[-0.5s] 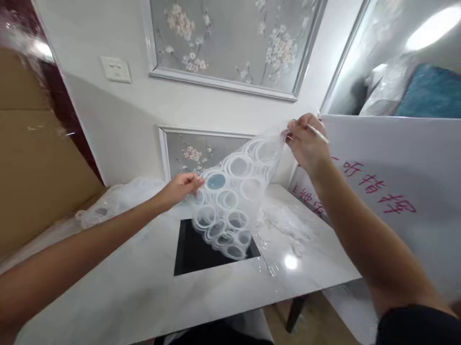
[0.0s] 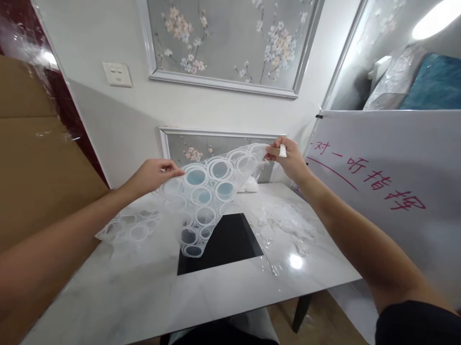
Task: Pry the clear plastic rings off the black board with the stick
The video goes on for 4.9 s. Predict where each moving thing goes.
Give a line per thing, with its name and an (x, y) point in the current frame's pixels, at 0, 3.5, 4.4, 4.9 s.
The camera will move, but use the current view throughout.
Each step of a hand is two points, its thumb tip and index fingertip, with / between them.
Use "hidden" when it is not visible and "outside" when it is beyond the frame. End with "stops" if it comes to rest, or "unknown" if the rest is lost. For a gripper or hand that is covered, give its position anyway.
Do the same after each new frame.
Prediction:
translucent ring-patterned plastic sheet: (204, 195) (212, 240) (214, 235) (213, 230)
white stick with black tip: (282, 150) hidden (239, 201) (207, 237)
left hand: (187, 171)/(176, 178) (188, 198)/(185, 196) (191, 211)/(190, 208) (183, 281)/(193, 273)

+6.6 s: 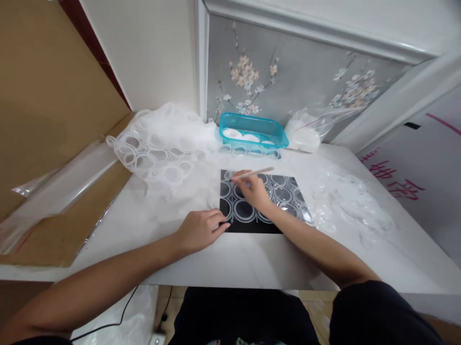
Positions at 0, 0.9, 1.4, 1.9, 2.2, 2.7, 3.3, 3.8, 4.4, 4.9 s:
white stick with black tip: (252, 173) (243, 184) (271, 167) (269, 186) (269, 186) (281, 188) (297, 191) (285, 209) (284, 211) (344, 164)
left hand: (228, 223)/(225, 221) (227, 219)/(229, 207) (227, 210)/(226, 205) (248, 223)/(245, 206) (247, 223)/(244, 206) (249, 237)/(246, 209) (247, 230)/(248, 225) (251, 242)/(248, 228) (251, 238)/(248, 227) (249, 243)/(244, 232)
right hand: (238, 173)/(235, 178) (228, 194)/(223, 197) (257, 166)/(250, 171) (251, 192)/(247, 195) (251, 191)/(248, 195) unknown

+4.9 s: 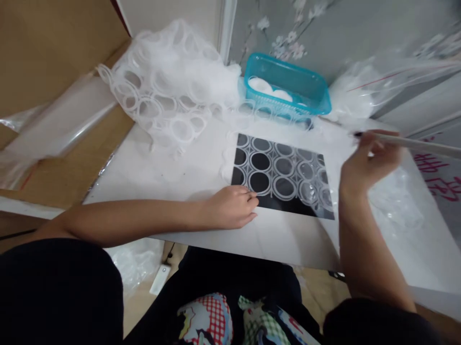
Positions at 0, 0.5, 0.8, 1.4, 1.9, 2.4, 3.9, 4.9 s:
white stick with black tip: (411, 144) (318, 158) (318, 161) (295, 193) (329, 189) (326, 189) (340, 170) (382, 178)
left hand: (255, 216)/(251, 204) (279, 201)/(278, 187) (278, 192)/(278, 182) (277, 194)/(280, 180) (278, 199)/(280, 198) (282, 202)/(283, 201) (292, 204)/(294, 181) (304, 186)/(301, 180)
right hand: (345, 148)/(330, 147) (291, 164)/(285, 170) (293, 165)/(287, 170) (289, 173)/(280, 171) (298, 188)/(290, 189) (296, 190)/(290, 189) (316, 169)/(305, 170) (344, 173)/(331, 175)

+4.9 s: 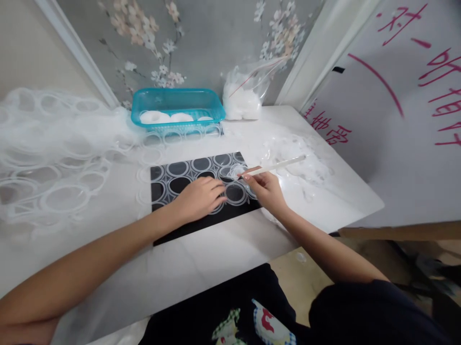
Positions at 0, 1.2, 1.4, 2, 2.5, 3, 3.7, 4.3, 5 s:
white stick with black tip: (272, 167) (262, 191) (262, 191) (254, 206) (262, 187) (276, 186) (265, 187) (290, 164) (280, 181)
left hand: (227, 198)/(227, 190) (227, 217)/(228, 215) (226, 218)/(229, 216) (229, 217)/(232, 215) (226, 212)/(227, 212) (229, 214)/(229, 215) (230, 217)/(234, 213) (235, 214)/(236, 214) (236, 189)/(234, 192)
right hand: (245, 175)/(241, 178) (240, 197)/(236, 199) (240, 198)/(236, 198) (241, 201)/(232, 204) (241, 194)/(238, 201) (251, 189)/(246, 190) (242, 197)/(238, 198) (273, 164)/(267, 166) (262, 187)/(257, 188)

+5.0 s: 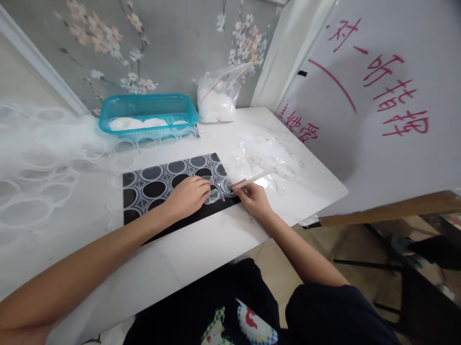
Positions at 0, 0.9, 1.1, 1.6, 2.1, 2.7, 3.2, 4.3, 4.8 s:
white stick with black tip: (250, 180) (261, 177) (255, 179) (252, 183) (263, 141) (232, 165) (232, 166) (308, 147) (302, 141)
left hand: (210, 191)/(209, 194) (217, 200)/(216, 203) (227, 212)/(229, 209) (226, 210)/(228, 206) (223, 204)/(223, 208) (218, 194)/(221, 188) (217, 194)/(219, 191) (216, 180)/(216, 181) (221, 169)/(223, 172)
right hand: (234, 187)/(231, 188) (240, 183)/(237, 184) (236, 187)/(233, 188) (235, 191)/(230, 192) (251, 146)/(246, 147) (224, 170)/(222, 173) (225, 171)/(222, 173) (286, 140)/(280, 139) (276, 139)/(269, 140)

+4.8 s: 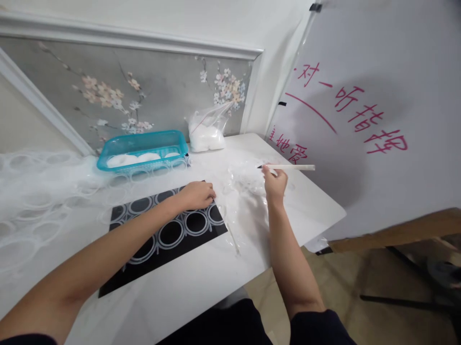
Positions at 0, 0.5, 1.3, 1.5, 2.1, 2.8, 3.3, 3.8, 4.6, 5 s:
white stick with black tip: (287, 167) (237, 196) (224, 187) (229, 186) (227, 188) (231, 202) (275, 165) (270, 167) (251, 169) (284, 169)
pile of clear plastic film scraps: (254, 182) (254, 182) (254, 182) (254, 182) (254, 182) (254, 182) (254, 182) (254, 182) (266, 179) (257, 178)
left hand: (210, 198)/(214, 201) (214, 195)/(212, 193) (206, 170)/(203, 167) (208, 175)/(206, 175) (197, 177)/(195, 180) (211, 187)/(212, 186) (220, 172)/(220, 169) (215, 160)/(213, 158) (249, 158)/(252, 145) (224, 179)/(234, 174)
right hand: (261, 167)/(256, 167) (235, 212)/(240, 211) (218, 207)/(215, 206) (222, 206)/(219, 205) (223, 209)/(219, 209) (239, 221)/(243, 222) (256, 175)/(254, 178) (249, 170)/(245, 174) (236, 176)/(236, 176) (265, 169)/(263, 170)

